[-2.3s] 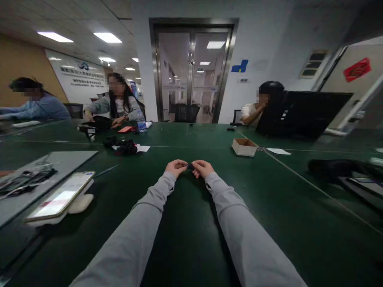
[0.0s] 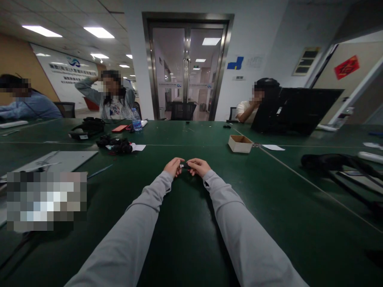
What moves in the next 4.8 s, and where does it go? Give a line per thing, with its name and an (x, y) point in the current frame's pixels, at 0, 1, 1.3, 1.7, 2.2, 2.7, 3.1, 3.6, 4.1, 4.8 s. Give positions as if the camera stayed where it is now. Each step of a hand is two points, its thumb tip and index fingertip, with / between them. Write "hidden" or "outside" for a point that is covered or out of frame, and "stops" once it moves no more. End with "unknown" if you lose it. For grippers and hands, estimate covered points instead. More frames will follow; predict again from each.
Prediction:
left hand: (181, 161)/(184, 162) (147, 204)/(153, 191) (159, 191)/(161, 180) (185, 158)/(186, 156) (185, 160)/(187, 159) (186, 162)/(189, 160) stops

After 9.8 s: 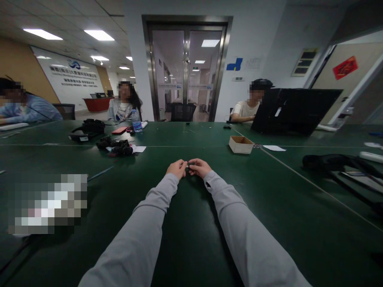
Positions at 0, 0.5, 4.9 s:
left hand: (187, 163)/(186, 168) (188, 163)/(187, 167) (139, 182)/(139, 165)

